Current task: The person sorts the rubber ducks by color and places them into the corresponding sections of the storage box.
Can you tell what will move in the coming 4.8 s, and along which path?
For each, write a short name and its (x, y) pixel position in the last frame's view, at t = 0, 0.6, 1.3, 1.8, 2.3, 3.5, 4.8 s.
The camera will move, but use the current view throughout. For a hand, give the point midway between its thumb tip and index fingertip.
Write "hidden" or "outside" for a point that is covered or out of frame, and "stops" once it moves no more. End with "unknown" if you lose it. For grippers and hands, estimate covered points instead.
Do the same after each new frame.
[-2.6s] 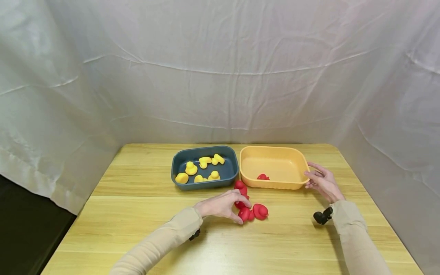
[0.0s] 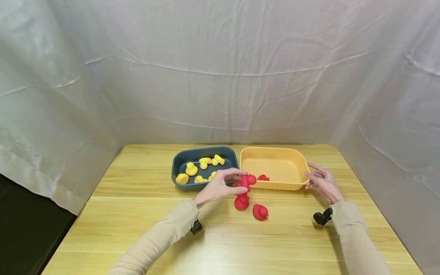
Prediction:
red rubber duck: (247, 181) (248, 168) (250, 164) (251, 163) (252, 171) stops
left hand: (249, 183) (249, 170) (252, 165) (253, 162) (249, 164) (243, 192) (246, 203)

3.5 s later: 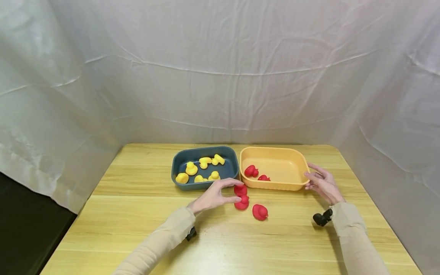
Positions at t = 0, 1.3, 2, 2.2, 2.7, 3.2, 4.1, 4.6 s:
red rubber duck: (242, 203) (242, 203) (237, 206) (237, 206) (237, 206) (239, 200) (244, 183) (246, 169)
left hand: (243, 192) (245, 203) (244, 206) (243, 206) (243, 206) (241, 200) (246, 184) (248, 169)

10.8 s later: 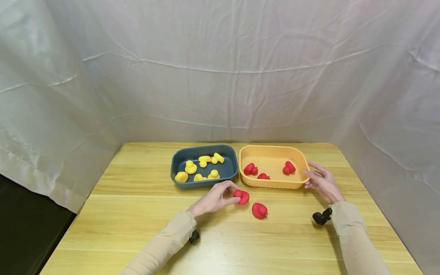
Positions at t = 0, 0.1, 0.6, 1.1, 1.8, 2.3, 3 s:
red rubber duck: (241, 197) (241, 196) (240, 190) (241, 183) (245, 171) (251, 164) (259, 159)
left hand: (241, 196) (240, 195) (239, 190) (241, 184) (246, 173) (251, 166) (259, 159)

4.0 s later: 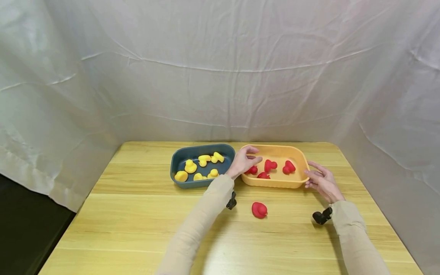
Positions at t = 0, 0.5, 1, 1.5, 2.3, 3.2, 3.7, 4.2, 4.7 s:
left hand: (262, 156) (260, 166) (256, 190) (255, 196) (260, 204) (265, 208) stops

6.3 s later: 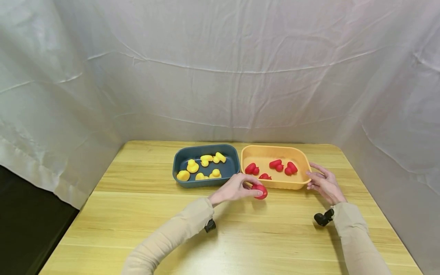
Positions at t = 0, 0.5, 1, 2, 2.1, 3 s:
red rubber duck: (259, 192) (260, 184) (265, 180) (271, 173) (272, 172) (276, 170)
left hand: (264, 191) (264, 184) (267, 178) (275, 171) (276, 170) (280, 168)

